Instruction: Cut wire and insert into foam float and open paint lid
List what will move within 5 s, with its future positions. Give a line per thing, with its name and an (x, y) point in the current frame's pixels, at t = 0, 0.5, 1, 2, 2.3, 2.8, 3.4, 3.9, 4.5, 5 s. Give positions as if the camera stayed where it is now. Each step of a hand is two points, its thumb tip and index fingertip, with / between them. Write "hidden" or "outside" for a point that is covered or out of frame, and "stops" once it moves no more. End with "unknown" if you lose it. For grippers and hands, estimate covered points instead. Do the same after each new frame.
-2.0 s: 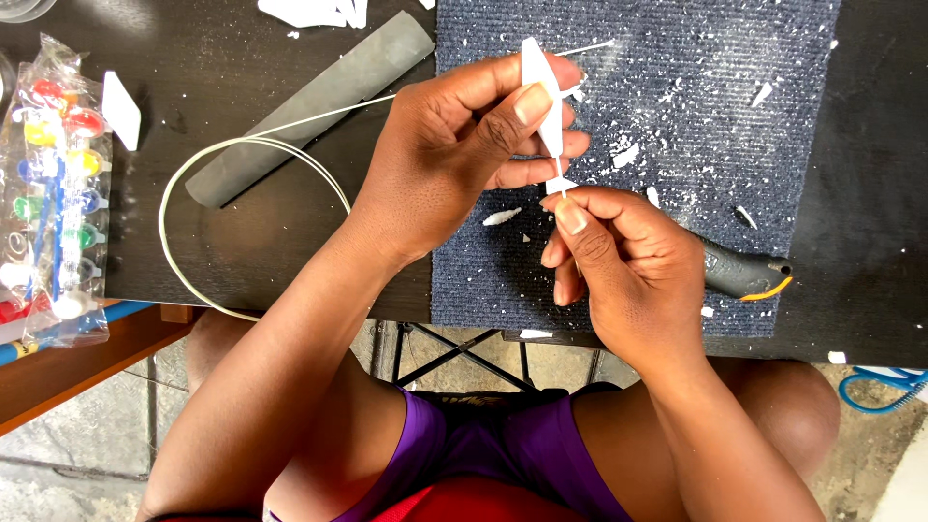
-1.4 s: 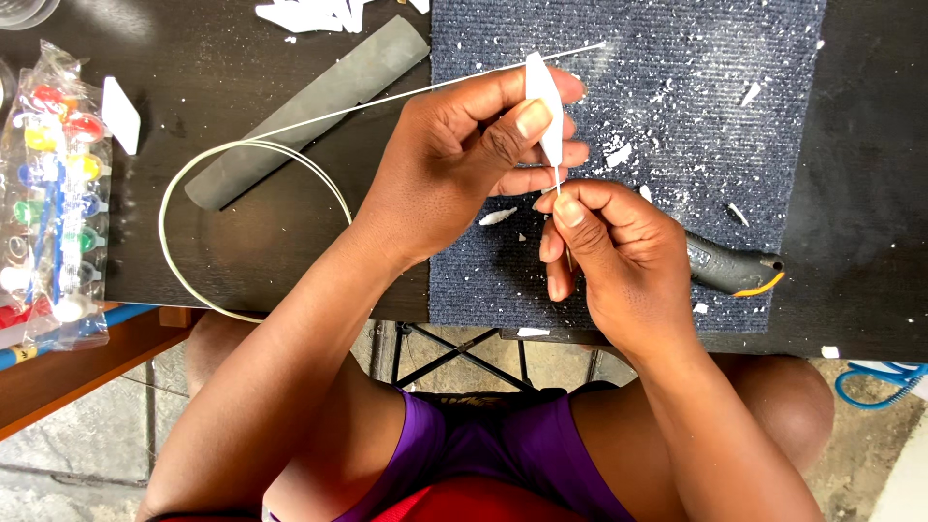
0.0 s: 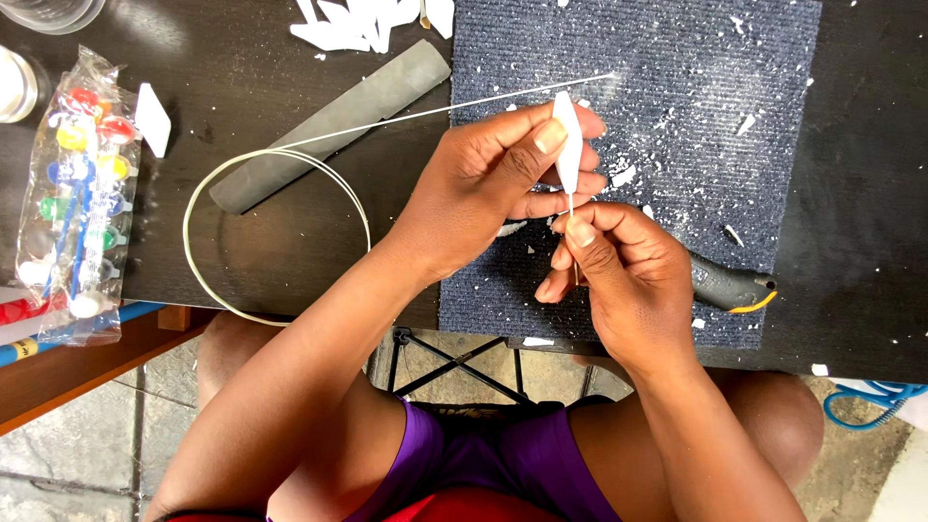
white spindle-shaped foam float: (568, 142) (581, 151) (561, 136) (568, 151) (559, 146) (567, 162) (574, 174) (551, 152) (558, 157) (561, 159)
short thin white wire piece: (571, 219) (575, 223) (570, 219) (573, 222) (569, 222) (569, 228) (569, 239) (559, 226) stops
left hand: (556, 131)/(599, 133) (564, 143)/(606, 140) (550, 117)/(586, 94) (558, 138)/(591, 117) (551, 121)/(586, 105) (559, 135)/(594, 133) (566, 147)/(605, 146) (547, 119)/(574, 108) (556, 117)/(582, 124) (560, 123)/(582, 129)
right hand: (577, 227)/(561, 232) (580, 226)/(560, 231) (569, 230)/(567, 229) (570, 228)/(561, 222) (563, 234)/(571, 230) (569, 239)/(558, 242) (571, 243)/(558, 252) (557, 242)/(551, 232) stops

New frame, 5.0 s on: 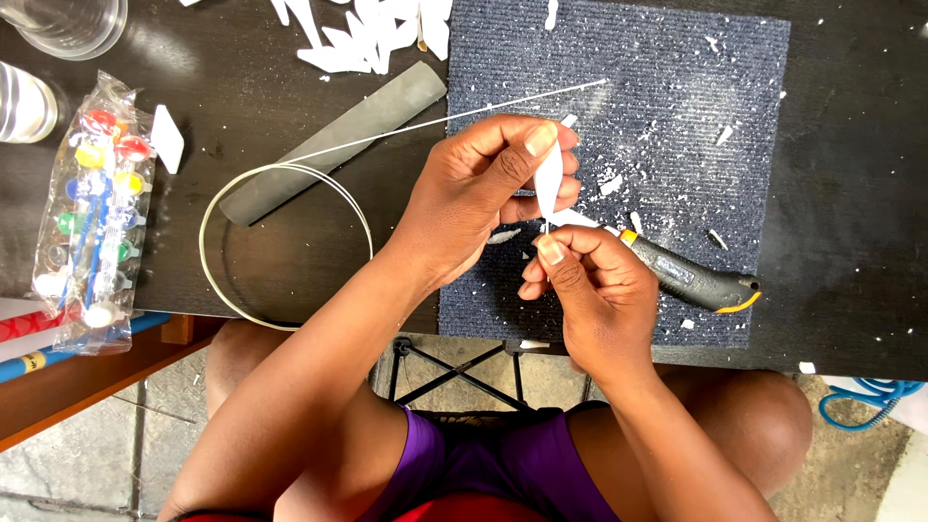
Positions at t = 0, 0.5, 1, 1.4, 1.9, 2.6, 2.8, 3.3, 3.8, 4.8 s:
white spindle-shaped foam float: (548, 171) (550, 173) (545, 164) (545, 154) (549, 154) (551, 155) (546, 157) (553, 157) stops
short thin white wire piece: (547, 235) (549, 234) (555, 241) (572, 212) (568, 221) (577, 211) (573, 206) (580, 204) (586, 202) (584, 211)
left hand: (546, 139)/(567, 144) (545, 143)/(568, 143) (533, 135)/(557, 130) (528, 137)/(550, 127) (532, 139)/(567, 122) (530, 148)/(559, 122) (536, 145)/(546, 141) (538, 156)/(550, 145) (549, 159)/(571, 127) (541, 158)/(562, 118)
right hand: (547, 247)/(540, 246) (548, 245)/(540, 243) (565, 235)/(542, 235) (578, 229)/(582, 224) (579, 232)/(557, 237) (582, 223)/(571, 225) (587, 221)/(581, 216) (593, 220)/(583, 217) (591, 214)/(582, 217) (585, 227)/(573, 221)

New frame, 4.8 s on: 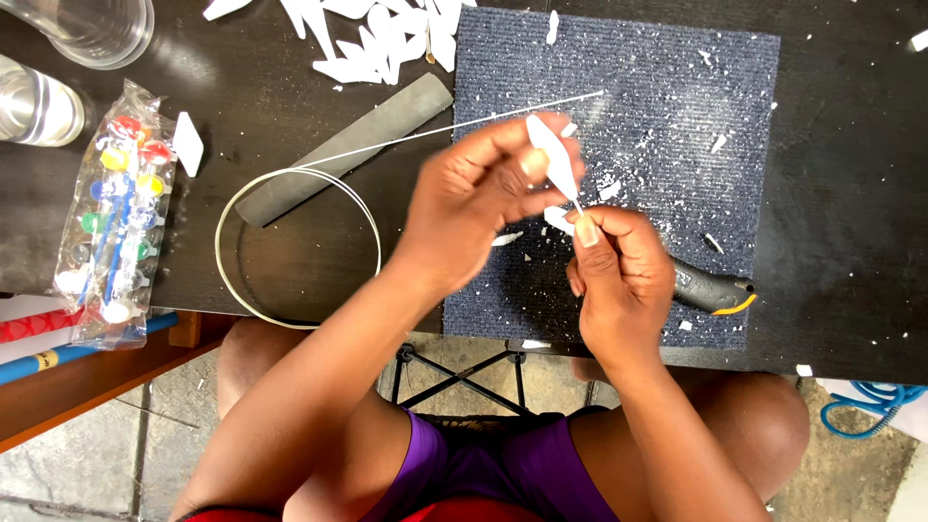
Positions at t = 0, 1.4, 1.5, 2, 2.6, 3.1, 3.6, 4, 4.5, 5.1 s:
short thin white wire piece: (581, 213) (570, 219) (569, 218) (572, 218) (570, 215) (566, 219) stops
left hand: (540, 161)/(560, 125) (522, 142)/(562, 130) (524, 144)/(562, 129) (532, 149)/(568, 131) (536, 150)/(571, 135) (531, 144)/(563, 133) (523, 139)/(552, 118) (531, 146)/(562, 127) stops
right hand: (582, 228)/(571, 223) (573, 233)/(566, 225) (573, 235)/(566, 227) (574, 231)/(565, 231) (574, 227)/(564, 227) (566, 234)/(556, 226) (565, 237)/(554, 231) stops

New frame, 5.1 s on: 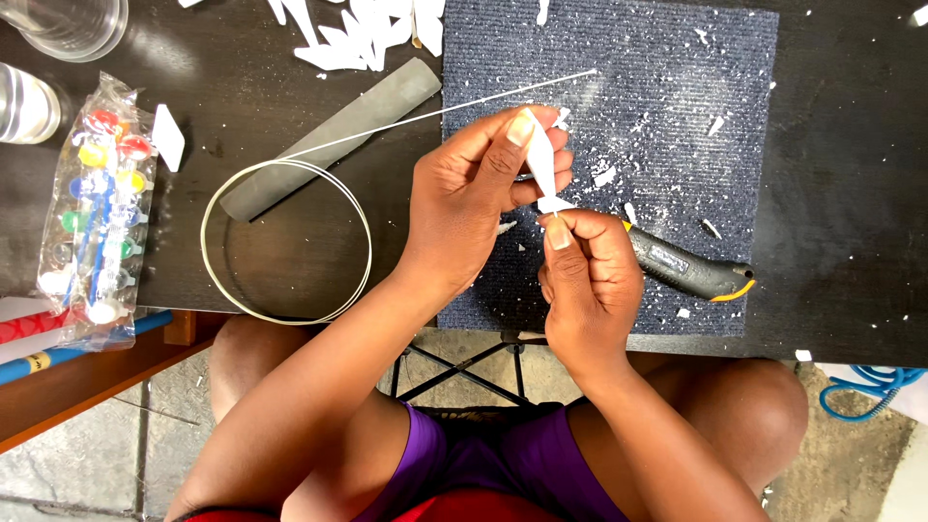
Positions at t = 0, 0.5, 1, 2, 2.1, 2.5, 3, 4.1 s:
left hand: (523, 132)/(554, 118) (510, 118)/(541, 114) (529, 131)/(547, 128) (532, 139)/(563, 134) (514, 123)/(563, 120) (517, 129)/(552, 132) (523, 132)/(555, 137) (504, 111)/(543, 109)

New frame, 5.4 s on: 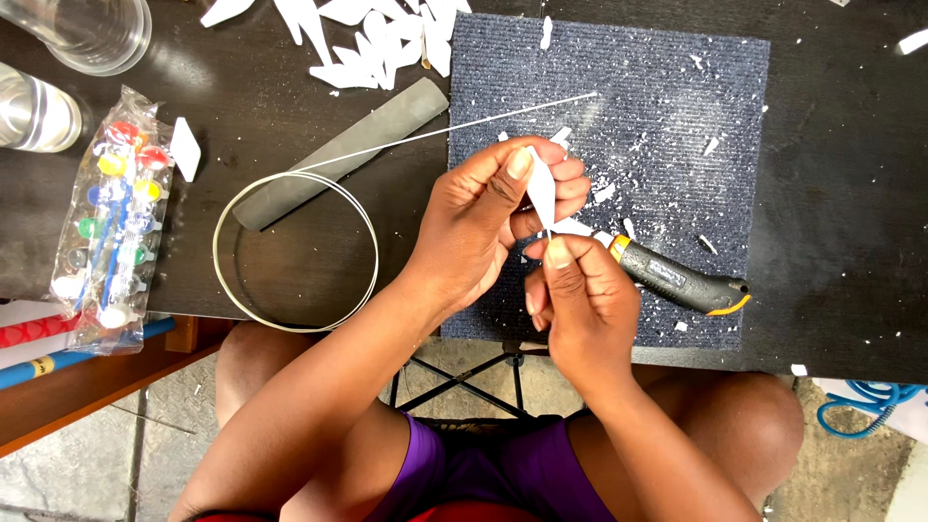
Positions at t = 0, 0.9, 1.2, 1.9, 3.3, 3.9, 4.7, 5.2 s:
white spindle-shaped foam float: (539, 186) (522, 168) (521, 169) (529, 171) (540, 186) (533, 168) (546, 173) (552, 178)
short thin white wire piece: (550, 235) (542, 227) (538, 227) (549, 221) (555, 229) (549, 215) (564, 212) (573, 210)
left hand: (524, 160)/(557, 158) (502, 142)/(533, 132) (500, 141)/(531, 134) (507, 145)/(541, 139) (513, 155)/(543, 147) (520, 152)/(536, 134) (518, 157)/(543, 145) (527, 153)/(542, 160)
right hand: (558, 249)/(532, 255) (550, 247)/(545, 239) (544, 242)/(532, 243) (550, 235)/(535, 241) (561, 241)/(543, 247) (560, 235)/(559, 231) (578, 222)/(570, 223) (588, 214)/(576, 225)

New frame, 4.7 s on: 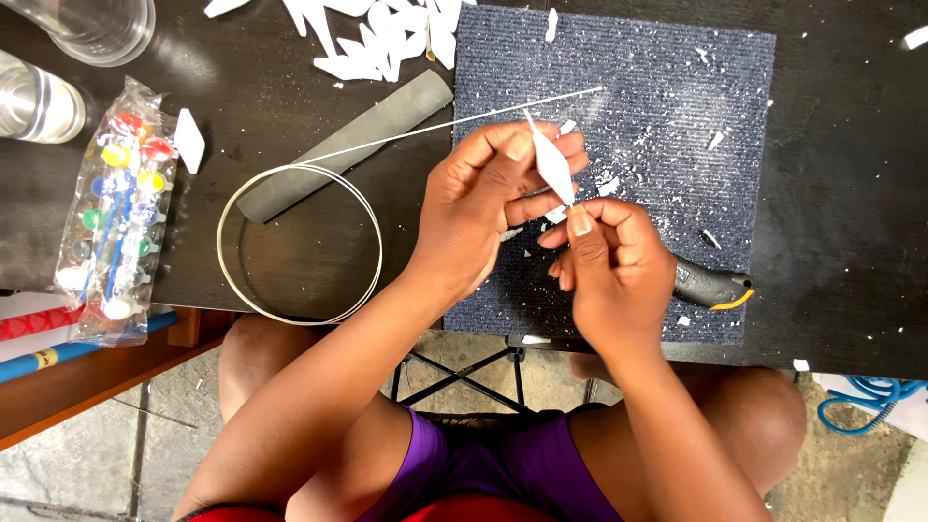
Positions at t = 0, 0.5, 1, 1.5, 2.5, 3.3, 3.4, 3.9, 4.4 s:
white spindle-shaped foam float: (552, 165) (558, 170) (575, 156) (580, 158) (594, 163) (563, 159) stops
short thin white wire piece: (570, 204) (579, 202) (614, 164) (622, 154) (634, 150) (600, 163) (598, 167) (597, 176) (595, 169)
black and orange utility knife: (686, 280) (686, 280) (686, 280) (686, 280) (686, 280) (654, 251) (661, 252) (761, 187) (767, 187)
left hand: (525, 148)/(550, 136) (534, 144)/(548, 152) (526, 154)/(541, 140) (535, 169)/(540, 156) (555, 181)/(563, 172) (522, 161)/(520, 162) (523, 162)/(521, 163) (519, 182)/(525, 160) (507, 179)/(518, 150)
right hand: (584, 215)/(576, 216) (593, 207)/(581, 218) (635, 159)/(624, 175) (643, 140)/(630, 165) (633, 142)/(621, 145) (630, 272)/(639, 227) (636, 269)/(644, 225) (713, 204)/(744, 160) (448, 502)/(462, 519)

